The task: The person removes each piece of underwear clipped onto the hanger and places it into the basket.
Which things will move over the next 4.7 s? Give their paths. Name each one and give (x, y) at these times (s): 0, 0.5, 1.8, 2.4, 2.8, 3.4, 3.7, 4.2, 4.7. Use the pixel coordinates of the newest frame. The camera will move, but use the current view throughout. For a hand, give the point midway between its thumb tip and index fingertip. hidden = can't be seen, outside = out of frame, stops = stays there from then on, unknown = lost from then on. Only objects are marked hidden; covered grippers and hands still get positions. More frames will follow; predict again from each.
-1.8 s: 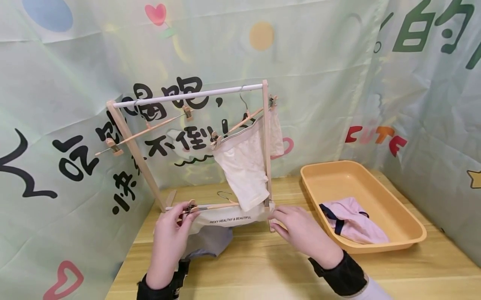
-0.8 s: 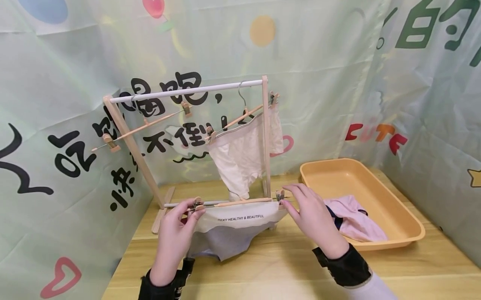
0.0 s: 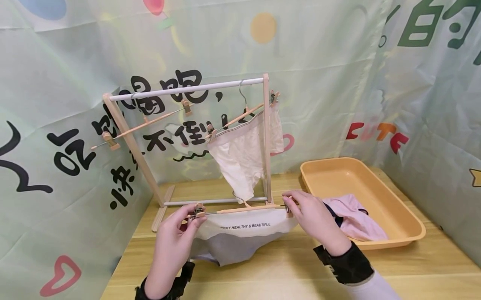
grey underwear with white waistband: (239, 237) (242, 238) (253, 234) (257, 235) (259, 237) (259, 240) (258, 239) (256, 234) (254, 233)
left hand: (208, 214) (207, 214) (211, 209) (230, 205) (246, 208) (251, 212) (250, 212) (248, 209) (246, 209)
right hand: (287, 198) (290, 200) (298, 193) (295, 198) (291, 201) (287, 204) stops

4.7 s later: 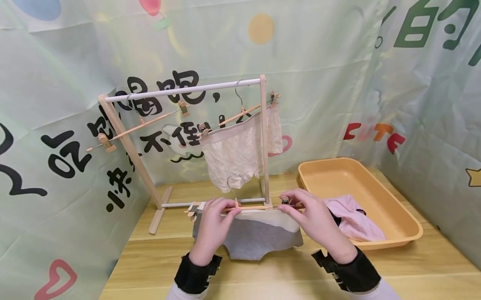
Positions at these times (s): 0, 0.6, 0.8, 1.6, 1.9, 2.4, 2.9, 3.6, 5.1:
grey underwear with white waistband: (252, 234) (252, 235) (252, 235) (243, 239) (243, 239) (243, 239) (242, 240) (247, 242) (252, 245)
wooden clip hanger: (238, 208) (238, 208) (238, 208) (240, 210) (240, 209) (239, 209) (240, 210) (251, 216) (260, 220)
left hand: (244, 210) (244, 211) (245, 211) (247, 212) (247, 212) (246, 211) (247, 213) (257, 219) (264, 220)
right hand: (284, 204) (285, 203) (285, 203) (286, 204) (287, 205) (286, 201) (279, 204) (265, 218) (265, 224)

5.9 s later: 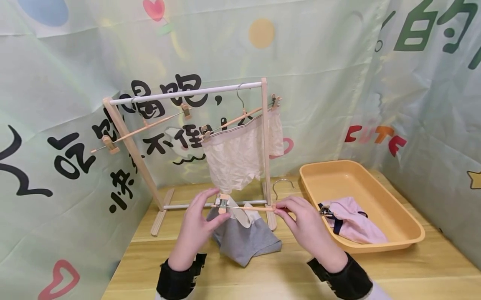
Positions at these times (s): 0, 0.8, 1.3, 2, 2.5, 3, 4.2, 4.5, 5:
grey underwear with white waistband: (243, 238) (244, 239) (244, 243) (244, 244) (244, 245) (243, 248) stops
wooden clip hanger: (274, 209) (279, 208) (277, 209) (276, 209) (276, 211) (275, 211) (275, 208) (275, 208) (266, 199)

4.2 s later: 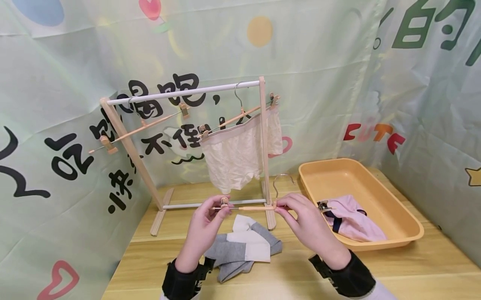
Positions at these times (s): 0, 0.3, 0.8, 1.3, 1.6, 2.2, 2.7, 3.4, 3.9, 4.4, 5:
wooden clip hanger: (274, 208) (273, 207) (264, 198) (246, 180) (231, 172) (200, 157) (180, 153) (164, 152) (165, 153) (158, 140) (161, 124)
left hand: (233, 205) (233, 206) (224, 203) (203, 196) (189, 193) (160, 193) (145, 194) (135, 195) (136, 191) (130, 165) (134, 139)
right hand: (279, 210) (279, 209) (282, 202) (281, 204) (278, 206) (274, 211) (269, 217) (260, 226) (258, 230) stops

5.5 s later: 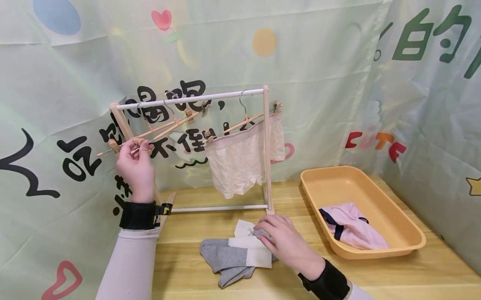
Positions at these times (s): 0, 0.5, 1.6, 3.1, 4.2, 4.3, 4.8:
left hand: (147, 137) (146, 136) (145, 141) (202, 186) (233, 210) (233, 211) (235, 214)
right hand: (260, 236) (260, 236) (258, 238) (259, 237) (254, 247) (254, 249) (246, 258)

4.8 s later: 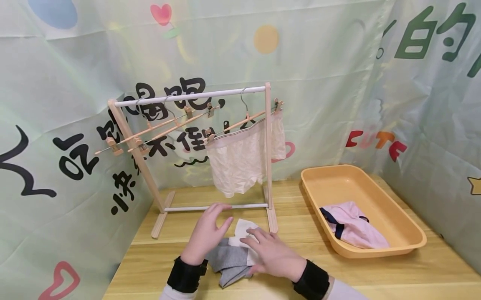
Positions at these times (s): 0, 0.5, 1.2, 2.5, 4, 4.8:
grey underwear with white waistband: (238, 253) (238, 254) (239, 253) (255, 237) (329, 189) (353, 200)
right hand: (247, 258) (241, 265) (249, 262) (274, 227) (353, 180) (376, 190)

